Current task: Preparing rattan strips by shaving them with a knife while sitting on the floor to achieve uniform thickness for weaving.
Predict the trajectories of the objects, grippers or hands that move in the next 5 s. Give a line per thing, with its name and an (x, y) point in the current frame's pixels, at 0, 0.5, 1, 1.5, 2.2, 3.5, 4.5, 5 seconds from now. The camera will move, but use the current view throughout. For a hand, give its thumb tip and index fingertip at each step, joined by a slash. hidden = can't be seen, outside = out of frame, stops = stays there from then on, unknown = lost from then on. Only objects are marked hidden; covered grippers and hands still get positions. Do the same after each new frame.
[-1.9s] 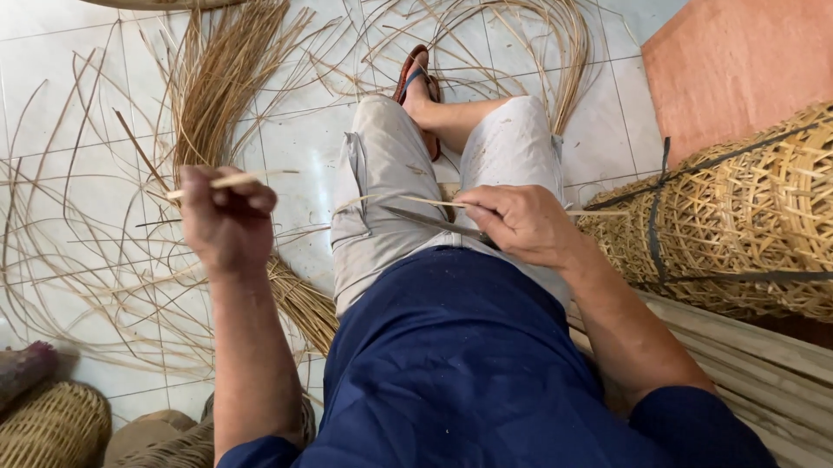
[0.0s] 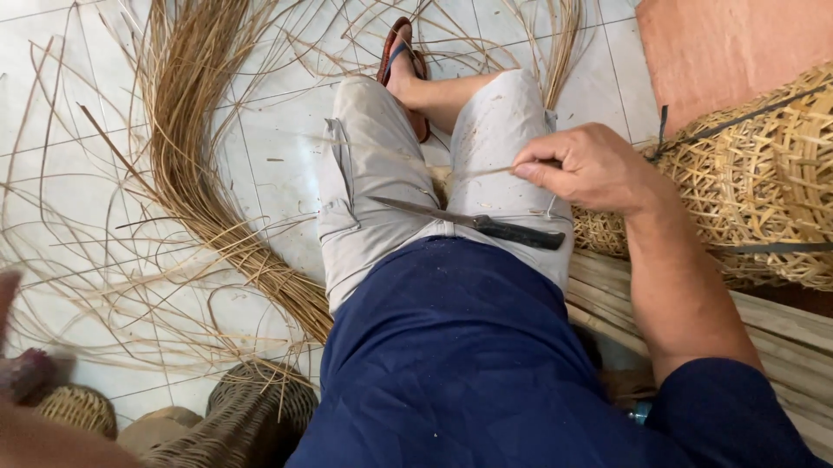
black-handled knife: (471, 222) (471, 222) (471, 222) (471, 222) (463, 217) (630, 169) (447, 226) (620, 170)
long thin rattan strip: (488, 172) (474, 212) (463, 180) (460, 190) (383, 141) (470, 175) (425, 233) (472, 185)
left hand: (78, 226)/(37, 188) (452, 224)/(457, 212) (351, 231)/(352, 228) (426, 219)/(434, 211) (341, 216)/(357, 211) (355, 253)/(369, 250) (408, 244)/(419, 241) (335, 273)/(348, 266)
right hand: (520, 167)/(510, 179) (510, 205)/(496, 209) (531, 135)/(528, 150) (516, 164)/(507, 171) (478, 230)/(468, 200) (569, 159)/(555, 110) (450, 246)/(413, 204) (567, 156)/(545, 124)

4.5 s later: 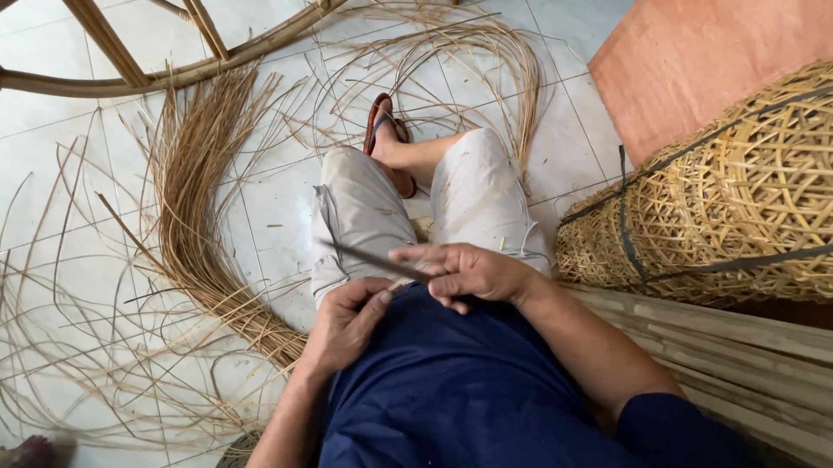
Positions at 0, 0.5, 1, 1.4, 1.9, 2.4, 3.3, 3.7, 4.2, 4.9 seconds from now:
black-handled knife: (410, 272) (537, 211) (413, 269) (483, 228) (448, 224) (529, 171) (444, 252) (486, 226) (524, 204) (474, 236)
long thin rattan strip: (404, 281) (443, 233) (407, 264) (438, 223) (444, 218) (391, 205) (417, 235) (459, 201) (442, 219) (445, 234)
left hand: (389, 292)/(400, 288) (326, 327)/(339, 319) (401, 269)/(409, 263) (374, 276)/(376, 282) (376, 290)/(378, 297) (344, 285)/(350, 292) (392, 268)/(393, 270) (379, 270)/(382, 276) (355, 306)/(359, 315) (390, 289)/(392, 296)
right hand: (426, 291)/(391, 255) (520, 200)/(497, 175) (436, 288)/(405, 253) (478, 212)/(453, 172) (464, 243)/(440, 210) (551, 164)/(504, 140) (461, 265)/(432, 238) (477, 209)/(450, 182) (520, 181)/(497, 141) (476, 228)/(458, 234)

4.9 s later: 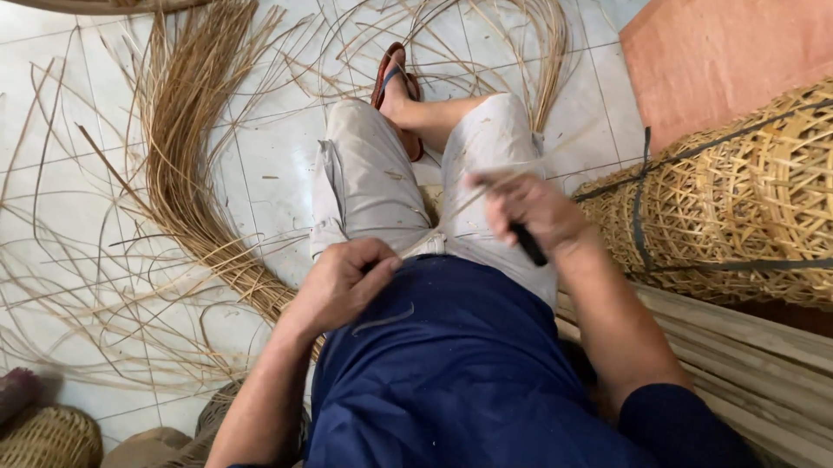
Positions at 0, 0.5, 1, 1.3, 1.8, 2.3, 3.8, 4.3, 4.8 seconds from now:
black-handled knife: (508, 218) (436, 210) (433, 216) (469, 222) (559, 148) (441, 215) (516, 155) (496, 173) (526, 179)
long thin rattan strip: (462, 208) (472, 189) (517, 154) (476, 188) (478, 185) (475, 214) (551, 150) (489, 189) (504, 189)
left hand: (398, 262)/(399, 268) (427, 227)/(429, 234) (405, 226)/(408, 241) (415, 243)/(411, 248) (371, 253)/(375, 257) (432, 231)/(435, 228) unknown
right hand: (497, 205)/(476, 210) (451, 235)/(427, 208) (448, 239)/(423, 204) (468, 227)/(441, 193) (564, 164)/(528, 130) (467, 244)/(439, 199) (521, 165)/(499, 144) (512, 200)/(488, 179) (530, 200)/(502, 176)

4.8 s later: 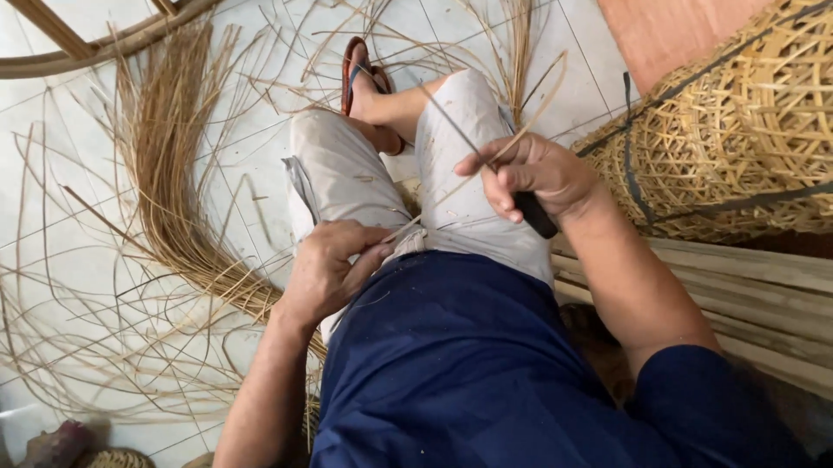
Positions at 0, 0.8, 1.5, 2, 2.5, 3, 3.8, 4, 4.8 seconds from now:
black-handled knife: (487, 164) (412, 216) (518, 217) (549, 120) (491, 144) (525, 174) (459, 222) (451, 205) (463, 234)
long thin rattan strip: (469, 178) (448, 197) (408, 194) (403, 151) (435, 190) (444, 182) (399, 208) (442, 195) (444, 185)
left hand: (393, 246)/(394, 236) (397, 251)/(397, 254) (357, 268)/(363, 270) (330, 297)/(336, 304) (371, 253)/(377, 256) (371, 275)/(370, 277) (370, 251)/(374, 251) (396, 243)/(397, 240) (382, 263)/(380, 266)
right hand: (495, 185)/(463, 165) (437, 240)/(402, 212) (510, 186)/(460, 157) (551, 122)/(502, 110) (494, 171)/(459, 134) (506, 153)/(479, 119) (473, 228)/(432, 189) (458, 218)/(431, 192) (458, 230)/(422, 197)

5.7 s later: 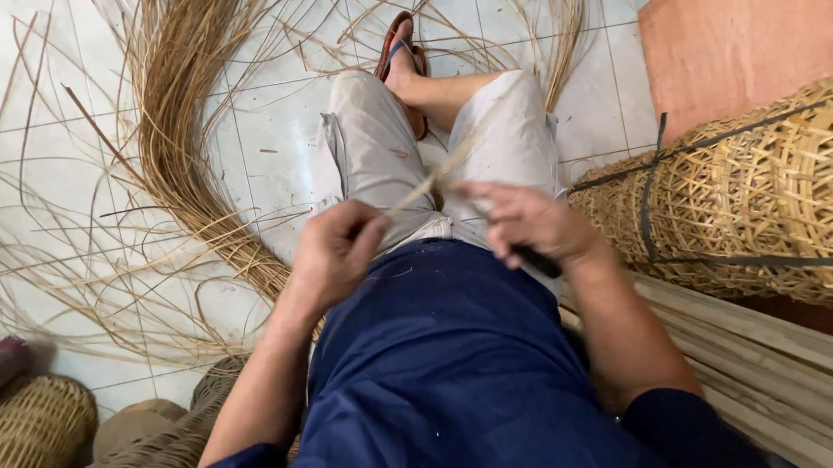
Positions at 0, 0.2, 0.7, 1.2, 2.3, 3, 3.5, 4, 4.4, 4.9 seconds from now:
black-handled knife: (488, 218) (471, 202) (571, 133) (515, 215) (430, 221) (488, 234) (499, 241) stops
long thin rattan strip: (442, 169) (492, 186) (491, 155) (499, 143) (502, 163) (501, 115) (536, 169) (485, 160) (463, 156) (418, 181)
left hand: (384, 224)/(385, 224) (415, 222)/(415, 217) (370, 227)/(369, 209) (378, 210)/(381, 220) (437, 216)/(437, 242) (373, 199)/(382, 202) (421, 221)/(430, 219) (435, 239)/(443, 247) (437, 245)/(442, 245) (433, 247)/(438, 249)
right hand: (497, 225)/(469, 184) (480, 219)/(457, 187) (572, 155)/(539, 131) (517, 226)/(487, 180) (443, 242)/(426, 182) (491, 248)/(472, 216) (465, 241)/(459, 212) (448, 224)/(447, 219) (449, 247)/(458, 238) (441, 241)/(453, 249)

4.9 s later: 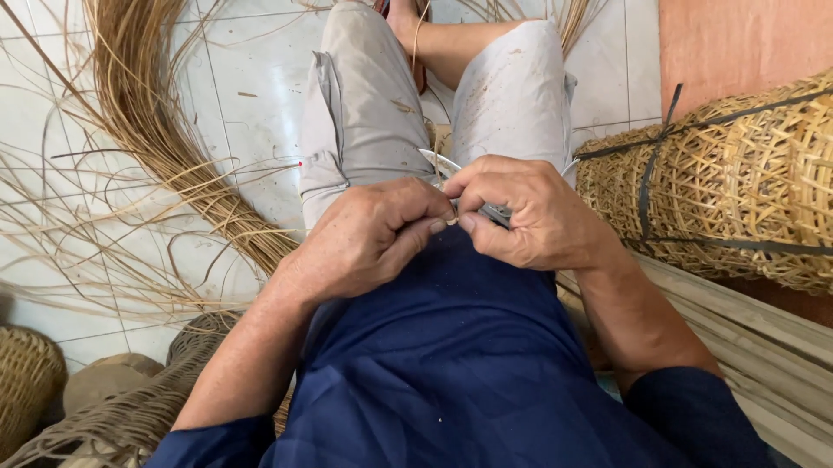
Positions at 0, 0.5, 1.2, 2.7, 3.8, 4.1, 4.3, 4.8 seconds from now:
long thin rattan strip: (433, 143) (442, 68) (445, 55) (465, 53) (459, 60) (462, 55) (464, 51) (458, 47)
left hand: (445, 220)/(451, 221) (440, 178)/(442, 175) (398, 155)/(398, 159) (407, 156)/(402, 171) (412, 170)/(407, 181) (411, 155)/(420, 151) (405, 148)/(422, 150) (405, 142)/(418, 151)
right hand: (454, 213)/(467, 223) (445, 166)/(467, 183) (452, 134)/(446, 131) (439, 129)/(440, 141) (466, 106)/(460, 119) (423, 129)/(428, 142) (404, 161)/(417, 137) (424, 113)/(421, 128)

